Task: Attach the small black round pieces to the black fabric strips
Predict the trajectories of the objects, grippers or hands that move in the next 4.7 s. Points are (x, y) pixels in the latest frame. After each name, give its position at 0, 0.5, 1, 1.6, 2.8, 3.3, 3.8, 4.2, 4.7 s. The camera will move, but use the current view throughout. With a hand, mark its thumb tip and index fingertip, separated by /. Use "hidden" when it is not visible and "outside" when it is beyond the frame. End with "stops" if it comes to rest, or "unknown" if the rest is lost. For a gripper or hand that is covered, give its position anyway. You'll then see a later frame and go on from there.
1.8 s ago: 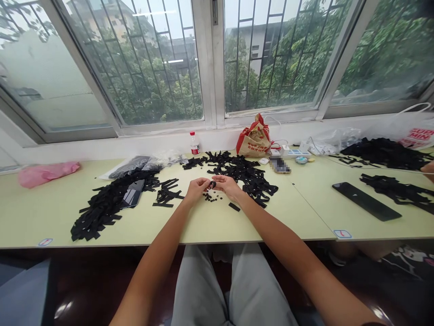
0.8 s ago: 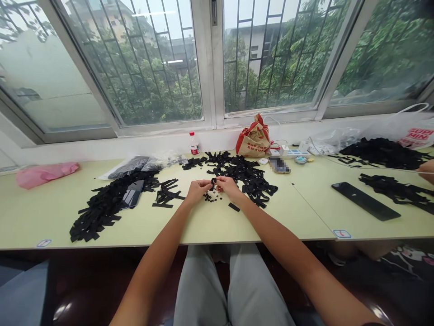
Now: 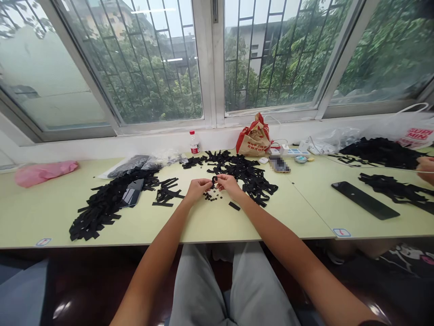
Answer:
right hand: (214, 179)/(215, 180) (213, 180)/(214, 181) (213, 180)/(213, 180) (214, 179)/(215, 181) (213, 182)/(210, 180) (215, 182)/(212, 184) (214, 181)/(213, 185) (218, 177)/(219, 181) (221, 177)/(225, 179)

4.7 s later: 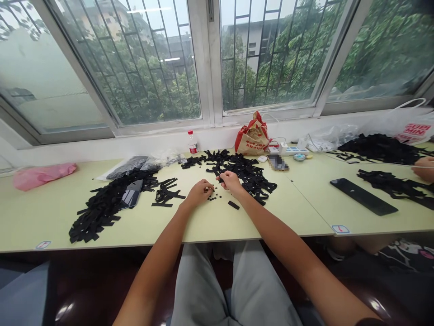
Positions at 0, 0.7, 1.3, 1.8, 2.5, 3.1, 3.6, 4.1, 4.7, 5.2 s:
black fabric strip: (220, 178) (214, 182) (213, 182) (218, 180) (214, 181) (210, 184) stops
left hand: (211, 190)/(215, 191) (212, 190)/(212, 192) (211, 189)/(210, 192) (211, 196)/(213, 194) (210, 186)/(210, 189) (208, 180)/(208, 183) stops
right hand: (220, 177)/(224, 178) (214, 180)/(218, 180) (213, 180)/(216, 180) (218, 176)/(219, 179) (215, 178)/(216, 181) (211, 182)/(210, 185) stops

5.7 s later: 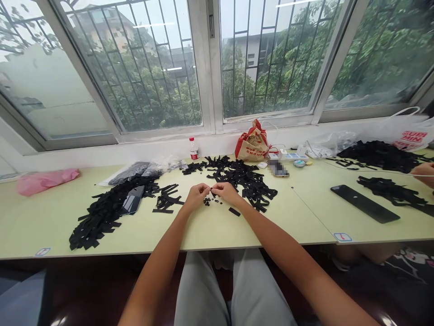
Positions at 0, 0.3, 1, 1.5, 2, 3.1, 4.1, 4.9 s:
black fabric strip: (212, 192) (213, 192) (213, 192) (218, 183) hidden hidden hidden hidden
black fabric strip: hidden hidden hidden hidden hidden (208, 191) (219, 182) (217, 183)
left hand: (211, 188)/(210, 192) (211, 189)/(210, 192) (211, 189)/(211, 193) (197, 187)/(191, 185) (198, 191)/(204, 185) (204, 182)/(202, 179) (219, 201)/(219, 200) (215, 196)/(216, 198)
right hand: (213, 190)/(214, 194) (213, 190)/(214, 194) (214, 190)/(213, 194) (219, 183)/(219, 185) (226, 176)/(226, 177) (213, 186)/(213, 190) (219, 181)/(220, 181) (217, 182)/(216, 181)

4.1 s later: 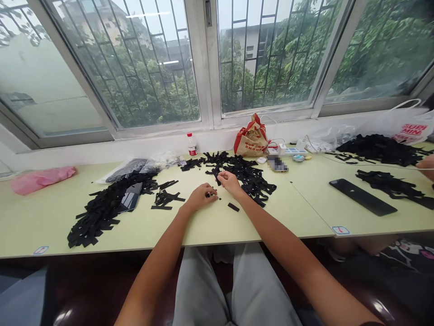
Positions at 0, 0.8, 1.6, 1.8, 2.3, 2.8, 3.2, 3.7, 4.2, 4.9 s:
black fabric strip: (218, 178) (216, 180) (214, 180) (212, 180) (212, 179) (210, 180) (209, 182) (209, 184) stops
left hand: (217, 197)/(218, 196) (213, 193)/(214, 194) (209, 194)/(213, 194) (209, 194)/(213, 194) (209, 193)/(214, 194) (209, 186)/(210, 185) (209, 183)/(206, 177) (210, 184)/(207, 178) (210, 185)/(207, 178) (211, 186)/(208, 182)
right hand: (217, 177)/(218, 177) (215, 179)/(215, 178) (214, 178)/(214, 181) (214, 179)/(214, 181) (213, 181)/(213, 180) (212, 182)/(211, 180) (211, 182)/(210, 181) (210, 184)/(209, 182) (211, 184)/(209, 185) (212, 184)/(211, 186)

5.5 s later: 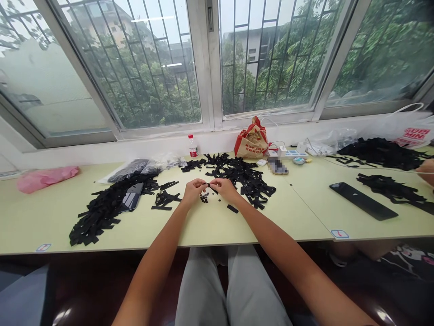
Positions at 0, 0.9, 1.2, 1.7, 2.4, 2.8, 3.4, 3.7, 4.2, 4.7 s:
left hand: (209, 185)/(206, 185) (208, 185)/(205, 184) (207, 183)/(206, 185) (209, 186)/(209, 191) (207, 193)/(212, 193) (210, 194)/(214, 195) (211, 193)/(214, 192) (210, 194)/(212, 194) stops
right hand: (211, 185)/(210, 187) (211, 186)/(210, 187) (210, 186)/(209, 187) (210, 184)/(208, 184) (216, 180)/(218, 180) (217, 182)/(218, 182) (218, 182)/(218, 183) (217, 182)/(216, 183) (216, 184)/(214, 186) (214, 186)/(213, 188)

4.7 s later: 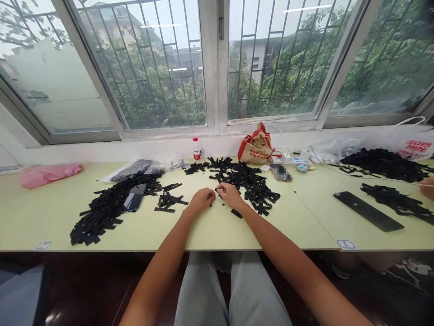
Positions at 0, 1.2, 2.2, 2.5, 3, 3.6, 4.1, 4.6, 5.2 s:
left hand: (213, 198)/(215, 199) (211, 197)/(214, 197) (211, 193)/(214, 194) (211, 193)/(214, 193) (212, 191)/(213, 192) (214, 188)/(212, 189) stops

